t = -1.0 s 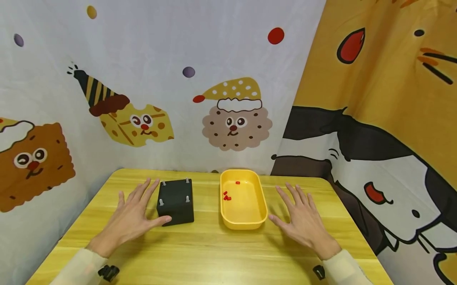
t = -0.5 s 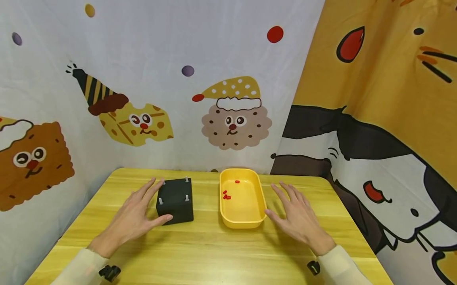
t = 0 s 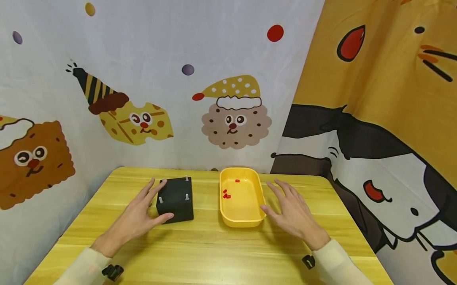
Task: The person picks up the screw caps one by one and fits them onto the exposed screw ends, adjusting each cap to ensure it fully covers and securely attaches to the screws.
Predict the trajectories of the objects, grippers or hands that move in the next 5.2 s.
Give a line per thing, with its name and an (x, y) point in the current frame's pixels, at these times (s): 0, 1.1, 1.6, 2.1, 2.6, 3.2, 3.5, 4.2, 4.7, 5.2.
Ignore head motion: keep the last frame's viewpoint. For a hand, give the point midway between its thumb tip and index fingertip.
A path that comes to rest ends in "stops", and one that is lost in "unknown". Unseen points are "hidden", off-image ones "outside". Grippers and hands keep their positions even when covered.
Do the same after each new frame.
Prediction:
right hand: (266, 195) (251, 190) (243, 185) (239, 184) (234, 186) (231, 187) (229, 188) (228, 193) (226, 196) (226, 198)

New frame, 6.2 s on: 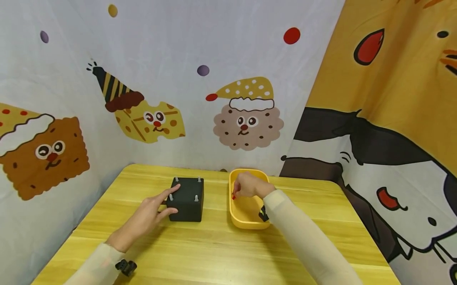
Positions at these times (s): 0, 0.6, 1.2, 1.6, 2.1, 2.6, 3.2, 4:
small red screw cap: (233, 192) (228, 186) (222, 179) (215, 175) (209, 175) (203, 176) (199, 176) (197, 176)
right hand: (237, 196) (232, 185) (223, 180) (216, 178) (209, 177) (203, 177) (198, 177) (197, 177)

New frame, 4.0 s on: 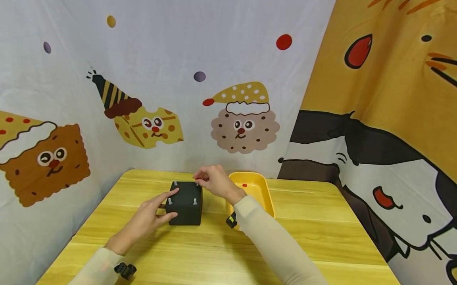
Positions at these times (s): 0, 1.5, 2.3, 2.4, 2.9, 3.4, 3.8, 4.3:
right hand: (195, 181) (198, 183) (206, 182) (209, 183) (222, 184) (233, 187) (233, 190) (233, 194)

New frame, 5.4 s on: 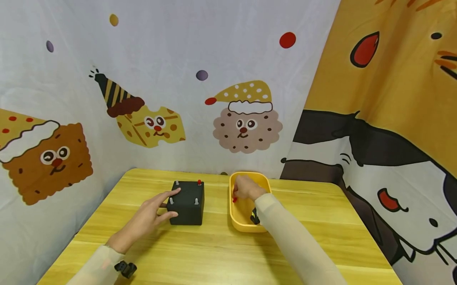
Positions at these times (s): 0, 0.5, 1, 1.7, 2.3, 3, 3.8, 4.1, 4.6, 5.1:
small red screw cap: (234, 196) (236, 191) (235, 185) (224, 184) (209, 187) (198, 194) (194, 197) stops
right hand: (236, 197) (239, 191) (236, 187) (224, 184) (210, 190) (200, 196) (195, 199) stops

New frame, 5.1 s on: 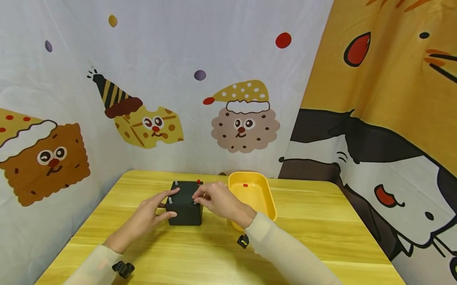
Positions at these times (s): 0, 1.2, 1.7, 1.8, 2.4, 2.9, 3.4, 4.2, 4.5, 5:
right hand: (194, 201) (198, 204) (209, 199) (212, 197) (224, 192) (231, 192) (233, 193) (235, 200) stops

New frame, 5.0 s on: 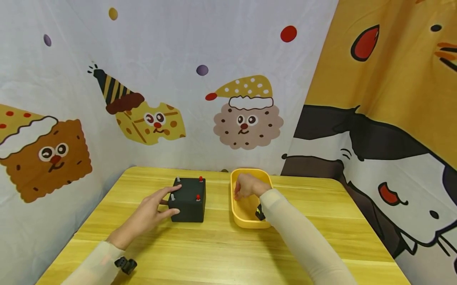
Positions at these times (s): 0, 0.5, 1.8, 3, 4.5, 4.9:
small red screw cap: (236, 196) (238, 190) (214, 184) (183, 189) (171, 196) (171, 196)
right hand: (237, 199) (240, 191) (213, 185) (183, 190) (171, 197) (171, 198)

